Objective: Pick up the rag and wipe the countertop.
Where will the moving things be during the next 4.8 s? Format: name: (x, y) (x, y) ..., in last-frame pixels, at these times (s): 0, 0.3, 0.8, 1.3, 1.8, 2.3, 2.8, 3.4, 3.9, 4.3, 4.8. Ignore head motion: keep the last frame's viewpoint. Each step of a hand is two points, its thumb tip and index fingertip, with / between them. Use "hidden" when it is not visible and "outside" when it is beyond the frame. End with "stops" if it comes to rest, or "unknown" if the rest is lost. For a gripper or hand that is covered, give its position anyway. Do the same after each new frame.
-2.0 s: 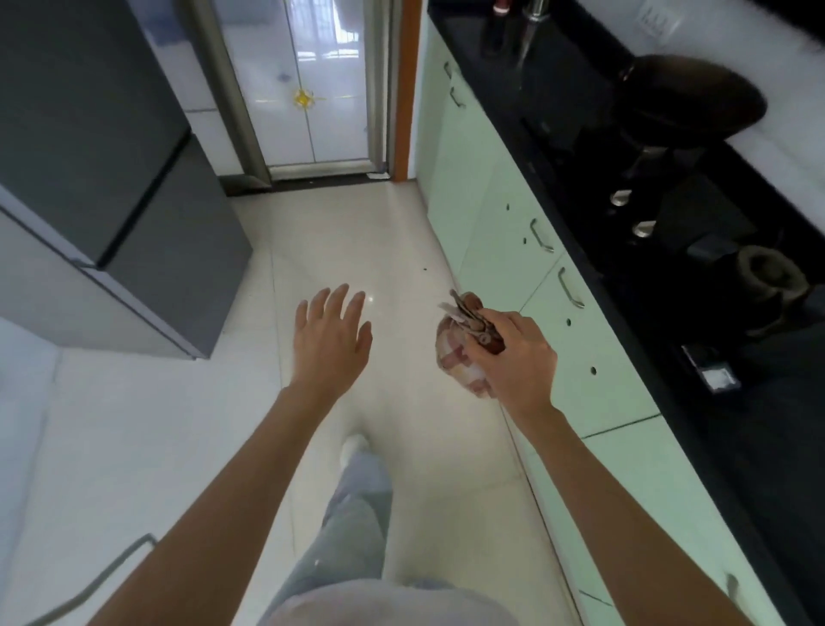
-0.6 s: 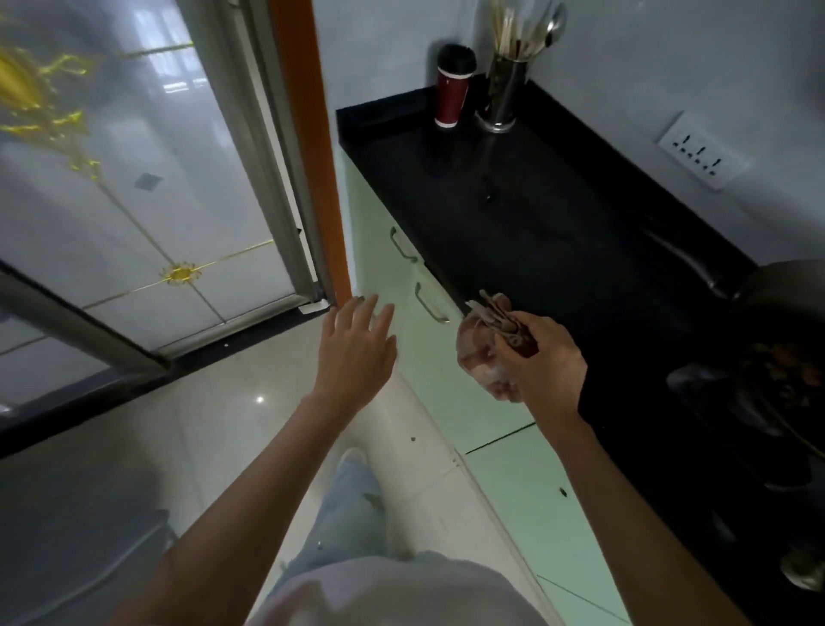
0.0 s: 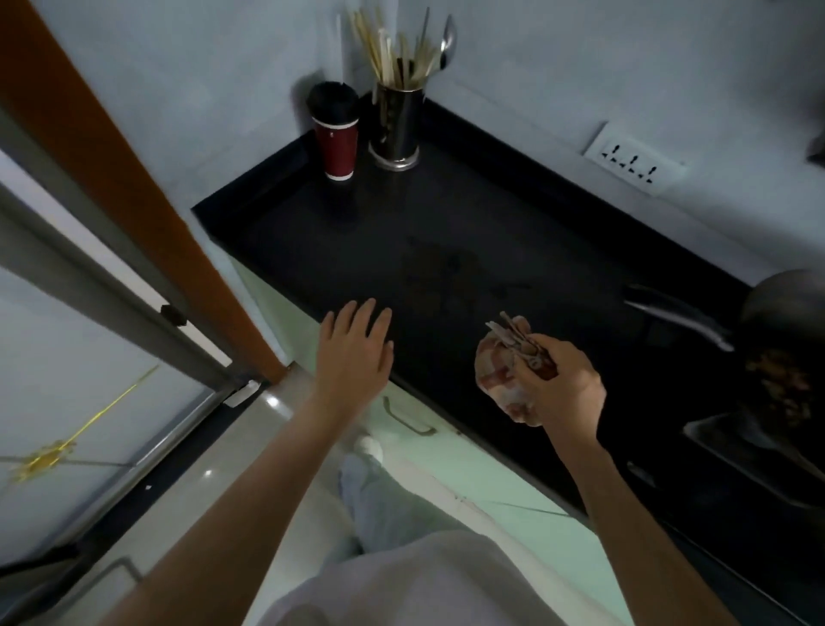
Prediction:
pink and white checkered rag: (512, 368) (510, 339) (511, 316) (483, 326) (490, 321) (474, 296) (513, 267) (541, 327) (458, 360) (503, 333) (485, 340)
left hand: (384, 341)/(378, 317) (389, 303)/(387, 278) (378, 312)/(387, 291) (376, 313)/(389, 292) stops
right hand: (516, 358)/(533, 340) (519, 331)/(534, 320) (502, 320)/(528, 315) (459, 344)/(485, 326) (474, 338)/(494, 315) (461, 316)/(472, 289) (498, 281)/(512, 260) (521, 340)/(540, 323) (443, 388)/(456, 358) (480, 348)/(500, 327) (466, 360)/(483, 339)

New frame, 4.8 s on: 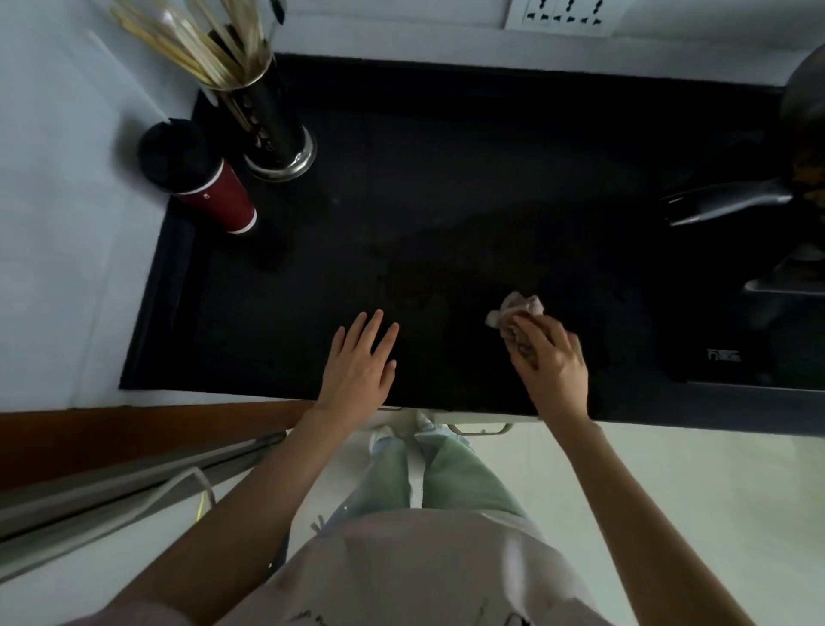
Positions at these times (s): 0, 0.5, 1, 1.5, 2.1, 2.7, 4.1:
pink and white checkered rag: (518, 321) (411, 342) (410, 275) (489, 315) (404, 385) (370, 360) (374, 244)
left hand: (390, 364)/(389, 329) (326, 363)/(317, 329) (321, 367)/(315, 332) stops
right hand: (511, 352)/(516, 321) (418, 374)/(404, 343) (413, 303)/(404, 269) (485, 344)/(484, 312) (415, 412)/(404, 389) (377, 388)/(362, 365) (380, 270)/(367, 242)

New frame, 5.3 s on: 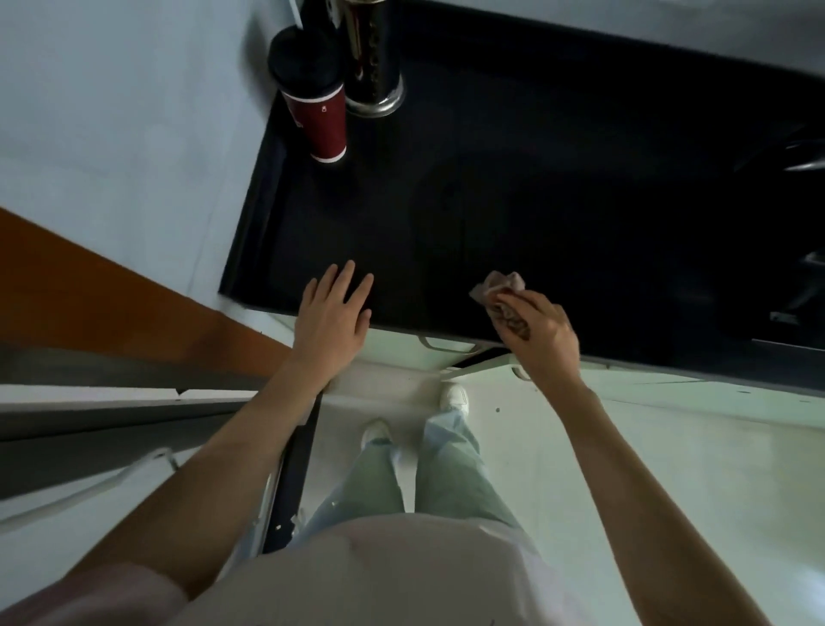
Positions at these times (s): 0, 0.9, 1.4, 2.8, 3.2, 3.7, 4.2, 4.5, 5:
pink and white checkered rag: (503, 299) (472, 259) (387, 301) (340, 199) (407, 238) (330, 259) (383, 248) (349, 304) (315, 195)
left hand: (366, 310)/(365, 277) (320, 321)/(322, 287) (321, 320)/(322, 287) (328, 314)/(323, 293) (327, 311)/(323, 293) (316, 327)/(306, 303) (311, 342)/(304, 306) (308, 355)/(301, 316) (331, 335)/(319, 311)
right hand: (496, 321)/(499, 296) (465, 278)/(468, 252) (393, 331)/(384, 304) (349, 224)/(333, 198) (412, 266)/(405, 238) (349, 289)/(328, 264) (386, 281)/(378, 251) (367, 333)/(346, 309) (329, 220)/(311, 198)

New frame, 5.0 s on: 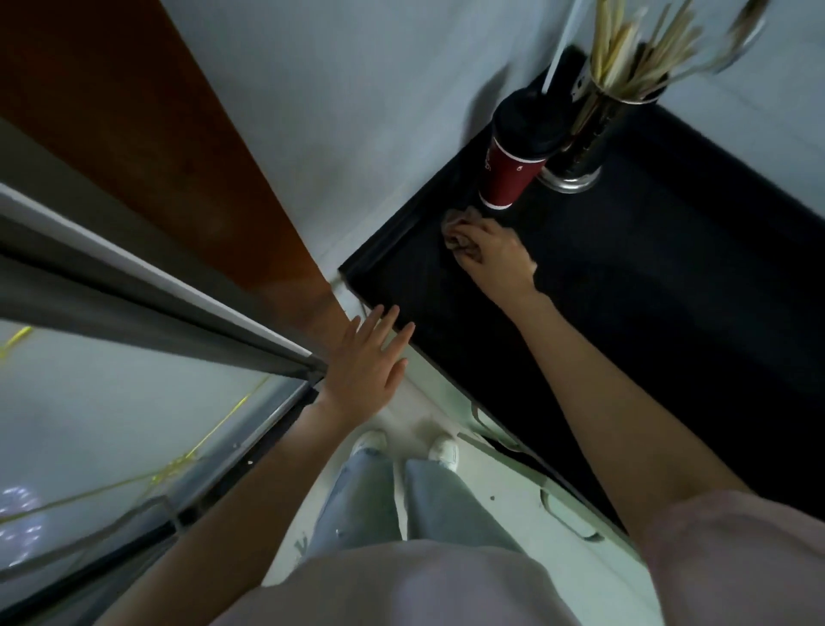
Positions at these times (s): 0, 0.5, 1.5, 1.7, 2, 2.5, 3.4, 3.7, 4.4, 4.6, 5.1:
pink and white checkered rag: (463, 231) (490, 282) (548, 226) (501, 264) (622, 317) (588, 260) (620, 360) (760, 375) (779, 478) (734, 422) outside
left hand: (402, 359)/(404, 329) (409, 363)/(408, 337) (414, 349)/(411, 326) (440, 338)/(434, 313) (495, 329)/(493, 303) (520, 334)/(524, 306) (521, 338)/(524, 306) (522, 337)/(525, 305) (552, 355)/(563, 323) (608, 394)/(623, 363) (642, 431)/(662, 404)
right hand: (461, 259)/(457, 232) (493, 314)/(486, 286) (541, 248)/(541, 222) (501, 301)/(492, 273) (614, 352)/(616, 320) (579, 288)/(578, 258) (609, 392)/(617, 361) (735, 384)/(756, 367) (749, 482)/(775, 466) (705, 437)/(723, 416) (791, 583)/(823, 568)

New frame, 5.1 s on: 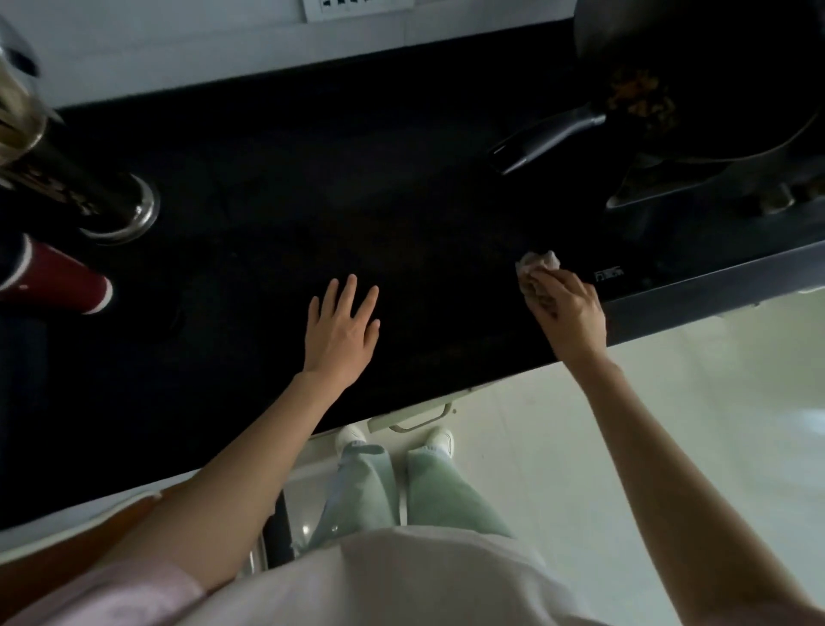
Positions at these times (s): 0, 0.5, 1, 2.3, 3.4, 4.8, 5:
pink and white checkered rag: (539, 278) (486, 325) (432, 209) (451, 197) (371, 140) (344, 116) (309, 161)
left hand: (374, 323)/(370, 290) (372, 325)/(368, 292) (373, 323)/(368, 292) (325, 276)/(319, 246) (306, 242)/(300, 218) (307, 237)/(301, 212) (307, 244)/(301, 216)
right hand: (532, 301)/(533, 273) (494, 353)/(485, 326) (436, 232)/(425, 207) (444, 218)/(446, 191) (382, 170)/(365, 142) (350, 142)/(339, 117) (326, 189)/(303, 164)

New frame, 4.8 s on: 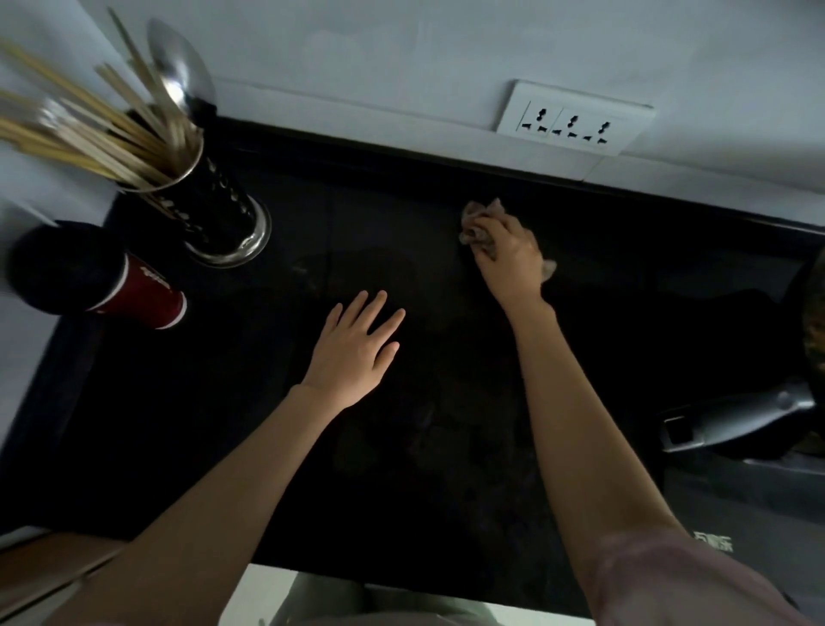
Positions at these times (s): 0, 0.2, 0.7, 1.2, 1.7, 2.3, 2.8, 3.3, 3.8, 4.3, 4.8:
pink and white checkered rag: (486, 227) (432, 264) (480, 226) (432, 286) (332, 255) (332, 192) (377, 236) (288, 251) (331, 221) (320, 322) (259, 292)
left hand: (394, 343)/(399, 309) (390, 347)/(397, 312) (384, 346)/(384, 310) (298, 358)/(294, 321) (297, 362)/(293, 324) (296, 364)/(293, 325) (297, 361)/(295, 323) (296, 366)/(293, 328) (256, 387)/(250, 350) (243, 403)/(236, 361) (243, 409)/(235, 361)
right hand: (481, 254)/(481, 224) (435, 298)/(423, 265) (473, 250)/(478, 220) (440, 318)/(431, 283) (342, 285)/(323, 258) (332, 216)/(324, 188) (383, 267)/(376, 237) (306, 282)/(284, 255) (335, 250)/(330, 219) (341, 359)/(317, 327) (275, 324)/(253, 294)

